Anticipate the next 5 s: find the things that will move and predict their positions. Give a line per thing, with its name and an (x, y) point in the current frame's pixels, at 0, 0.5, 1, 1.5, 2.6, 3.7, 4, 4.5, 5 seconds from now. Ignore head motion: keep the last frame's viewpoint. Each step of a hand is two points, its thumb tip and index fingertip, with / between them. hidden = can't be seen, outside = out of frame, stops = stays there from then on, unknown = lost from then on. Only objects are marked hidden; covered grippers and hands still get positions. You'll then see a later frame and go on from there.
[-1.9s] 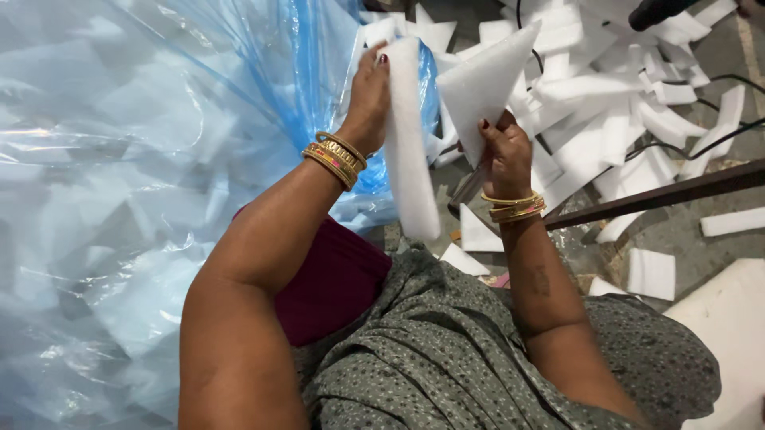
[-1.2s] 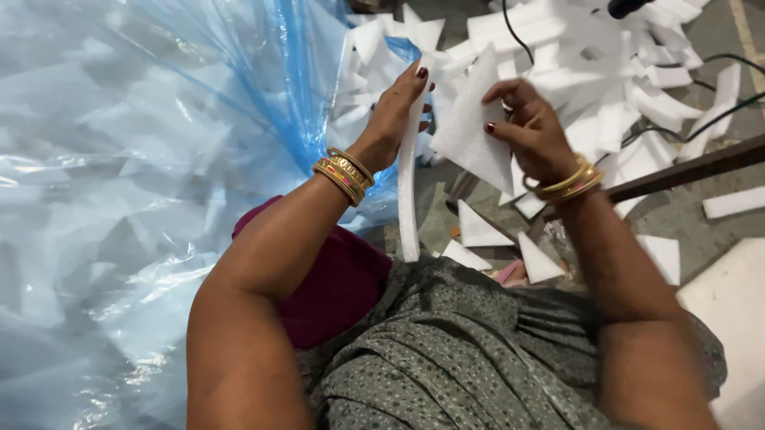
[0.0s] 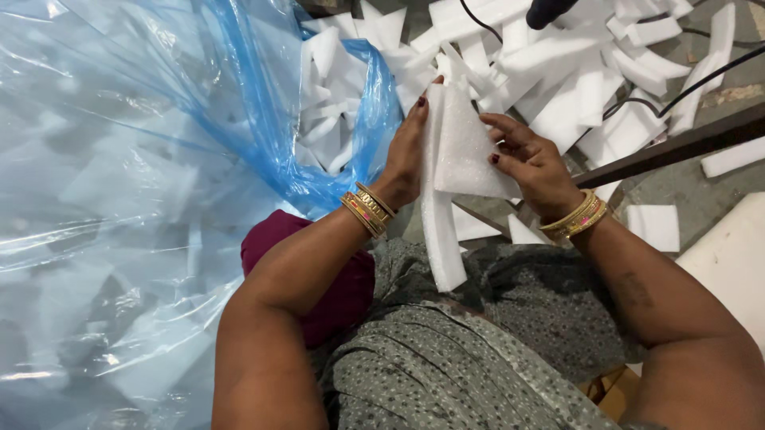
long white foam strip: (434, 191) (448, 188) (468, 179) (524, 103) (463, 213) (371, 154) (341, 140) (364, 117) (356, 84)
white foam triangle: (470, 149) (485, 150) (507, 144) (565, 63) (498, 177) (406, 165) (386, 128) (417, 124) (416, 115)
white foam triangle: (471, 226) (471, 226) (471, 226) (471, 226) (471, 226) (471, 226) (471, 226) (439, 220) (428, 226)
left hand: (425, 104)/(441, 80) (441, 98)/(461, 82) (467, 89)/(480, 78) outside (464, 124)/(473, 84) (341, 66)/(365, 57) (302, 62)/(325, 57) (325, 38)/(347, 21) (330, 28)/(335, 3)
right hand: (490, 164)/(481, 123) (506, 159)/(500, 117) (528, 153)/(521, 115) (578, 60)/(568, 21) (519, 179)/(509, 139) (428, 168)/(432, 178) (447, 163)/(451, 151) (447, 238)/(459, 213) (448, 230)/(445, 225)

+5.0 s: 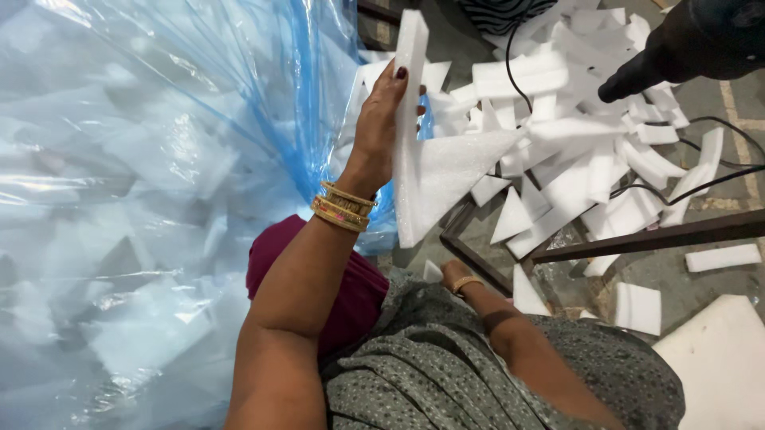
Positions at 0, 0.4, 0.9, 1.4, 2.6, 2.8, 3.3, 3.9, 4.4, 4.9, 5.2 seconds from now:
long white foam strip: (408, 129) (391, 140) (457, 227) (480, 242) (532, 178) (549, 175) (524, 244) (470, 275) (473, 267) (476, 270) (470, 268)
white foam triangle: (454, 170) (418, 178) (474, 268) (495, 287) (554, 226) (576, 209) (551, 297) (493, 314) (495, 310) (498, 307) (492, 303)
white foam triangle: (432, 272) (486, 234) (543, 221) (529, 228) (600, 170) (632, 158) (589, 224) (528, 252) (522, 247) stops
left hand: (401, 78)/(406, 58) (400, 94)/(387, 66) (472, 182)/(472, 156) (494, 193)/(500, 169) (546, 114)/(561, 128) (567, 90)/(575, 111) (529, 180)/(533, 159) (486, 223)/(494, 186) (483, 218)/(490, 181) (500, 258)/(492, 193) (492, 250)/(488, 193)
right hand: (443, 280)/(441, 275) (503, 234)/(481, 233) (561, 250)/(562, 204) (531, 248)/(540, 203) (586, 171)/(585, 138) (610, 147)/(612, 111) (580, 233)/(576, 202) (520, 259)/(524, 208) (522, 252)/(529, 202) (526, 248)/(532, 200) (522, 244)/(528, 196)

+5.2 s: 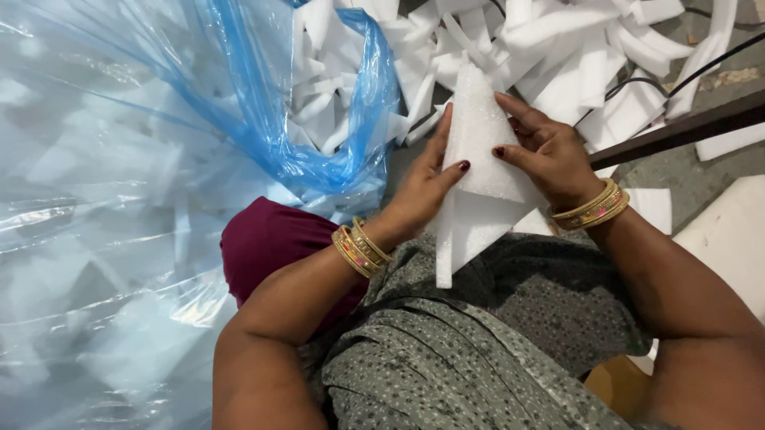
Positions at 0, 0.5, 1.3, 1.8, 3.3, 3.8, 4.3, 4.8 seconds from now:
long white foam strip: (448, 191) (454, 207) (497, 162) (497, 202) (524, 118) (507, 182) (496, 185) (481, 173)
white foam triangle: (478, 222) (434, 231) (448, 180) (445, 215) (464, 144) (449, 206) (438, 209) (424, 196)
white foam triangle: (484, 146) (495, 152) (492, 121) (482, 164) (512, 73) (489, 147) (477, 151) (463, 140)
left hand: (467, 166)/(451, 104) (465, 171)/(496, 149) (435, 163)/(419, 111) (466, 171)/(463, 113) (489, 75)/(488, 12) (479, 155)/(477, 98) (471, 161)/(469, 104) (457, 155)/(452, 84)
right hand: (497, 152)/(495, 96) (536, 141)/(492, 100) (538, 109)/(533, 78) (502, 123)/(479, 106) (537, 22)/outside (505, 113)/(490, 77) (490, 120)/(477, 85) (474, 141)/(482, 83)

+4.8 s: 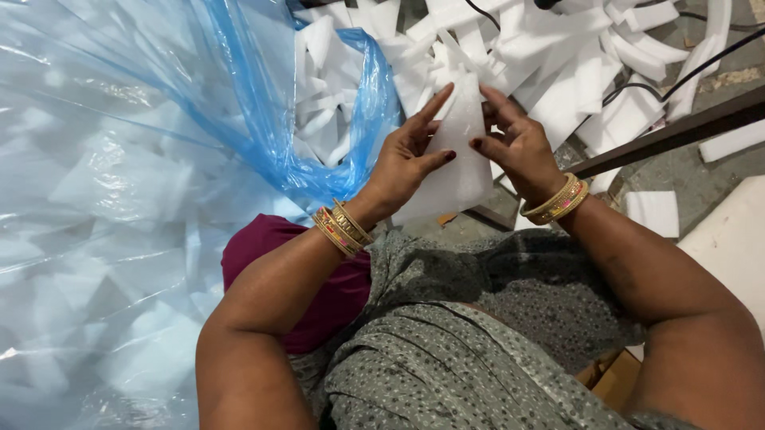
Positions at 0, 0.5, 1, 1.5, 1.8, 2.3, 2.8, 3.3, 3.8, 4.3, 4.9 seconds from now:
long white foam strip: (480, 173) (486, 125) (504, 168) (516, 168) (526, 117) (531, 33) (522, 164) (515, 175) (521, 195) (507, 172) (481, 108)
white foam triangle: (424, 197) (419, 181) (439, 205) (446, 199) (456, 157) (464, 78) (464, 194) (456, 210) (460, 229) (442, 195) (436, 125)
white foam triangle: (461, 141) (458, 105) (478, 138) (495, 139) (498, 96) (507, 3) (502, 132) (496, 147) (507, 173) (489, 139) (520, 119)
left hand: (456, 155)/(448, 86) (434, 133)/(420, 81) (474, 171)/(462, 86) (479, 172)/(486, 87) (482, 125)/(495, 39) (493, 21)/outside (494, 157)/(492, 76) (483, 178)/(488, 100) (492, 203)/(513, 132) (468, 163)/(485, 85) (411, 99)/(395, 63)
right hand: (471, 142)/(479, 84) (433, 218)/(428, 193) (505, 125)/(502, 88) (521, 109)/(503, 91) (536, 62)/(513, 52) outside (521, 97)/(504, 69) (546, 113)/(506, 71) (570, 98)/(523, 52) (531, 100)/(512, 72) (528, 140)/(555, 57)

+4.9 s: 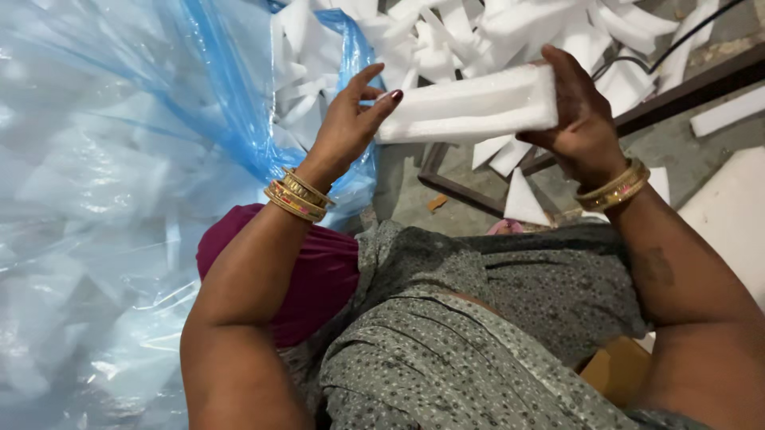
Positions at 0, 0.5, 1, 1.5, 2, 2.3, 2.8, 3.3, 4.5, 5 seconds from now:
long white foam strip: (514, 153) (514, 153) (514, 153) (514, 153) (514, 153) (547, 98) (530, 91) (513, 91) (319, 83) (390, 124)
white foam triangle: (488, 150) (488, 150) (488, 150) (488, 150) (488, 150) (488, 150) (472, 119) (464, 117) (229, 101) (422, 78)
left hand: (398, 100)/(381, 64) (259, 101)/(258, 81) (193, 29)/(218, 2) (374, 85)/(365, 51) (376, 90)/(368, 52) (371, 92)/(362, 53) (381, 103)/(380, 68) (385, 113)/(379, 84) (363, 52)/(350, 41) (411, 121)/(412, 80)
right hand: (517, 138)/(541, 54) (493, 162)/(479, 116) (498, 177)/(484, 149) (542, 116)/(541, 93) (502, 119)/(545, 102) (492, 134)/(518, 122) (457, 136)/(475, 134) (445, 138)/(462, 135) (387, 139)/(397, 119) (493, 128)/(485, 78)

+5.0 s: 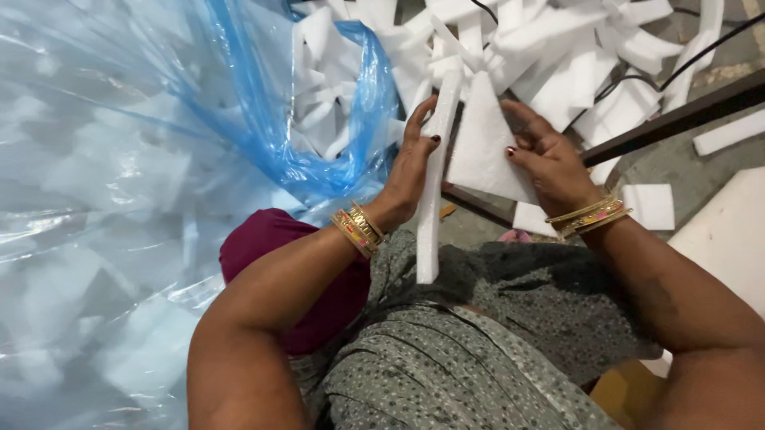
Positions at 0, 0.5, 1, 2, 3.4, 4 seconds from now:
long white foam strip: (435, 177) (456, 180) (474, 172) (572, 125) (468, 150) (407, 151)
white foam triangle: (484, 149) (493, 153) (505, 147) (588, 97) (499, 135) (437, 153)
left hand: (429, 143)/(431, 103) (452, 155)/(454, 98) (463, 135)/(467, 88) (531, 56)/(548, 24) (452, 100)/(447, 59) (382, 64)/(395, 62)
right hand: (511, 154)/(505, 105) (510, 163)/(504, 116) (523, 153)/(518, 108) (630, 78)/(620, 55) (529, 155)/(534, 106) (533, 193)/(532, 181)

